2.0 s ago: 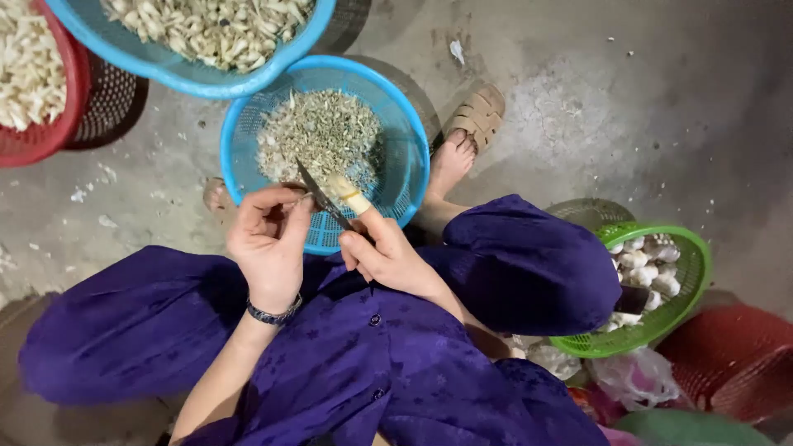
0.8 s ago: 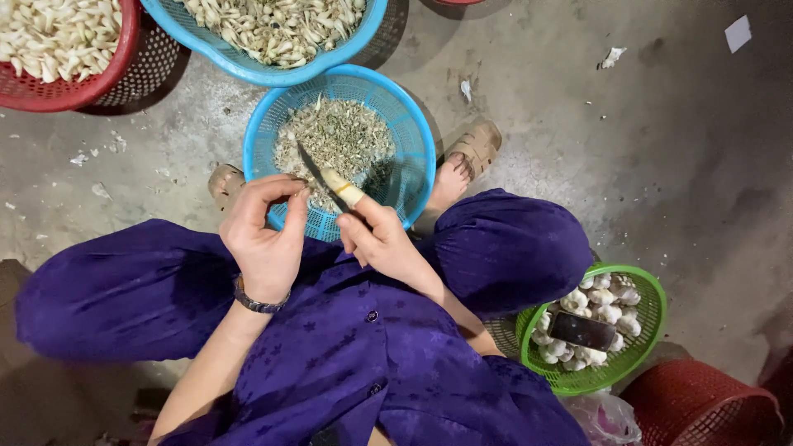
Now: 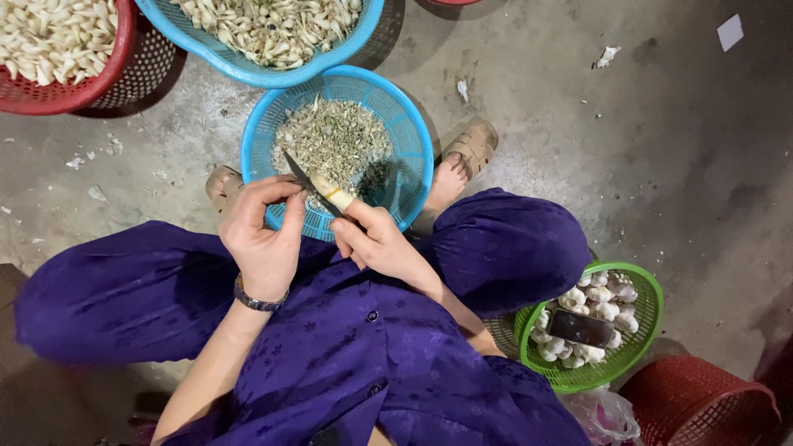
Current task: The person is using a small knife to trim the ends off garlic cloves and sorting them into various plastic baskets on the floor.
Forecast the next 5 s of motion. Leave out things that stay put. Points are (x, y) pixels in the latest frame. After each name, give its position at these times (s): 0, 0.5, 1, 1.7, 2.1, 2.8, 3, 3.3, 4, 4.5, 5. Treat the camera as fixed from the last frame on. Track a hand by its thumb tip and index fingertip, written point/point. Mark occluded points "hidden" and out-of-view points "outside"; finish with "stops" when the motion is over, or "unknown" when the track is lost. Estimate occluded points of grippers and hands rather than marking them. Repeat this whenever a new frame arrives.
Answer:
small green-handled knife: (322, 198) (351, 195) (334, 200) (337, 206) (319, 200) (321, 200) (319, 201) (322, 198) (326, 191) (351, 163) (366, 170)
garlic clove: (306, 188) (304, 173) (306, 179) (309, 175) (311, 176) (299, 173) (294, 166) (302, 168) hidden hidden hidden
left hand: (301, 188)/(294, 187) (295, 182)/(282, 184) (298, 188)/(285, 190) (295, 180)/(289, 185) (296, 184)/(289, 187) (289, 175)/(286, 172) (287, 170)/(290, 166) (301, 182)/(304, 168) (312, 195)/(306, 188) (69, 34)/outside outside
right hand: (342, 226)/(324, 198) (352, 207)/(348, 157) (342, 222)/(337, 167) (337, 220)/(335, 157) (339, 221)/(329, 174) (335, 220)/(319, 182) (333, 223)/(320, 179) (336, 219)/(320, 183) (341, 213)/(329, 172) (354, 188)/(357, 151) (371, 190)/(372, 164)

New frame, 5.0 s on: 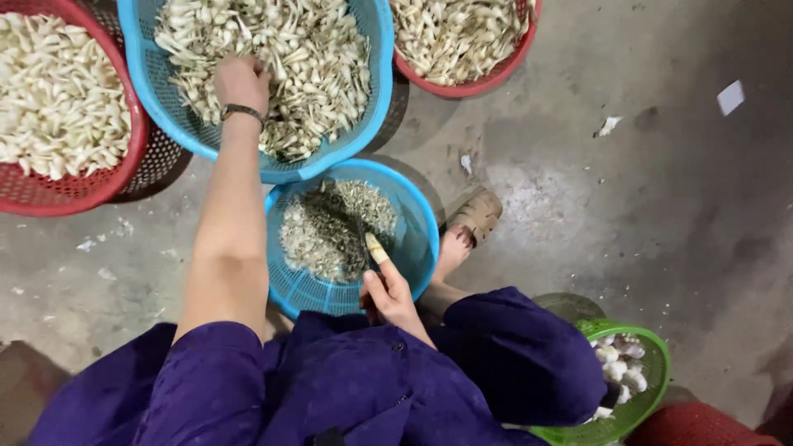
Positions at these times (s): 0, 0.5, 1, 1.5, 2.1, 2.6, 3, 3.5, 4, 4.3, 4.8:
small green-handled knife: (364, 250) (377, 281) (354, 294) (323, 305) (337, 301) (332, 310) (327, 306) (351, 310) (330, 303) (325, 299) (353, 271)
garlic clove: hidden (308, 189) (325, 277) (307, 280) (311, 297) (309, 300) (307, 299) (315, 305) (293, 284) hidden hidden
garlic clove: hidden hidden (282, 263) (281, 290) (273, 305) (271, 312) (271, 312) (276, 317) (275, 301) (268, 294) (256, 283)
left hand: (261, 74)/(256, 69) (307, 200)/(301, 188) (289, 275)/(295, 265) (303, 286)/(302, 293) (312, 305)/(305, 293) (312, 307)/(305, 299) (309, 306)/(302, 297) (317, 312)/(308, 301) (305, 289)/(305, 281) (303, 301)/(308, 293) (311, 294)/(316, 295)
right hand: (370, 271)/(370, 242) (377, 281)/(381, 234) (362, 310)/(352, 273) (336, 328)/(324, 293) (347, 325)/(331, 283) (343, 334)/(332, 285) (341, 332)/(328, 287) (345, 317)/(336, 275) (341, 320)/(331, 276) (338, 321)/(329, 275) (359, 282)/(352, 253)

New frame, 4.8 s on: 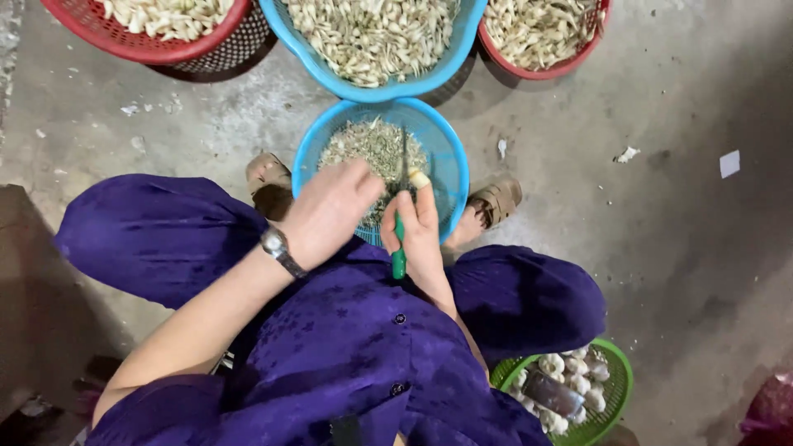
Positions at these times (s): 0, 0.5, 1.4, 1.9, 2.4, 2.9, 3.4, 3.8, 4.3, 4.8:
small green-handled knife: (404, 183) (389, 197) (371, 196) (373, 196) (364, 198) (370, 194) (403, 180) (410, 189) (419, 194) (403, 192)
garlic clove: (331, 145) (329, 123) (345, 182) (347, 190) (355, 182) hidden hidden hidden hidden hidden
left hand: (370, 182)/(372, 186) (313, 103)/(327, 60) (367, 188)/(355, 177) (365, 197)/(358, 183) (351, 189)/(353, 175) (354, 179)/(356, 174) outside (362, 5)/outside (363, 155)/(368, 149) (364, 181)/(373, 169)
right hand: (407, 195)/(407, 167) (381, 215)/(390, 164) (377, 228)/(382, 180) (378, 227)/(384, 178) (374, 227)/(380, 176) (376, 219)/(383, 168) (401, 200)/(407, 167) (406, 210)/(412, 181) (411, 207)/(429, 161) (405, 220)/(411, 175)

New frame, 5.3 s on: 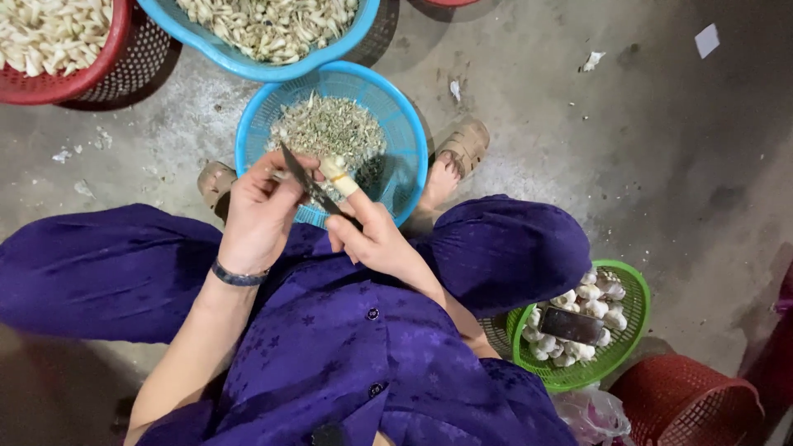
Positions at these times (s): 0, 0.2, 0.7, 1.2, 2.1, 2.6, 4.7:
small green-handled knife: (316, 191) (417, 192) (359, 200) (335, 196) (337, 202) (338, 199) (420, 198)
garlic clove: (278, 175) (294, 175) (330, 177) (321, 196) (324, 193) (327, 198) hidden
left hand: (312, 174)/(317, 160) (266, 149)/(269, 136) (326, 183)/(331, 158) (329, 197)/(316, 176) (331, 199)/(317, 187) (332, 209)/(323, 194) unknown
right hand: (333, 220)/(326, 169) (418, 195)/(427, 146) (368, 227)/(373, 170) (350, 228)/(345, 180) (353, 234)/(345, 188) (352, 230)/(347, 188) (419, 217)/(431, 183)

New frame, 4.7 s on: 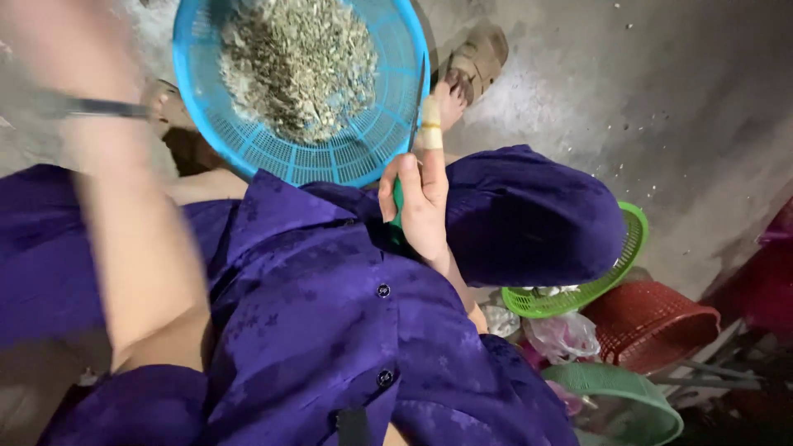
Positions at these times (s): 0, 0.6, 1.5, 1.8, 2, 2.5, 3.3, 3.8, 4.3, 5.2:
small green-handled knife: (414, 130) (394, 122) (318, 150) (321, 148) (323, 149) (351, 142) (316, 156) (334, 153) (349, 153) (340, 148)
garlic clove: hidden hidden (280, 140) (286, 146) (290, 148) (306, 119) (312, 142) (312, 142) (316, 142) (315, 131)
right hand: (412, 155)/(428, 110) (395, 150)/(403, 104) (333, 188)/(332, 125) (337, 188)/(332, 129) (339, 186)/(333, 130) (355, 168)/(359, 107) (337, 192)/(334, 122) (342, 189)/(337, 122) (356, 173)/(347, 115) (345, 185)/(342, 117)

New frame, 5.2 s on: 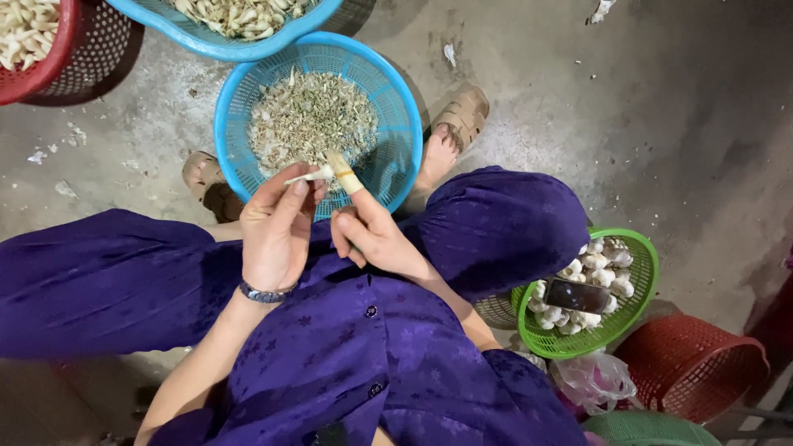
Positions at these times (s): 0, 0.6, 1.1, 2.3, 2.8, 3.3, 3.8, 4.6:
small green-handled knife: (337, 186) (346, 186) (354, 181) (341, 184) (317, 198) (369, 169) (362, 165) (348, 183)
slender garlic clove: (292, 77) (292, 77) (292, 77) (292, 77) (292, 77) (292, 77) (302, 110) (317, 161)
left hand: (301, 187)/(297, 167) (303, 191)/(297, 168) (304, 196)/(298, 172) (301, 184)/(302, 170) (298, 190)/(294, 196) (212, 90)/(215, 78) (294, 80)/(294, 72) (314, 164)/(311, 160)
right hand: (343, 216)/(338, 161) (347, 216)/(346, 155) (359, 205)/(353, 153) (354, 207)/(343, 163) (330, 221)/(320, 178) (367, 197)/(380, 157) (367, 197)/(369, 162) (354, 199)/(348, 153)

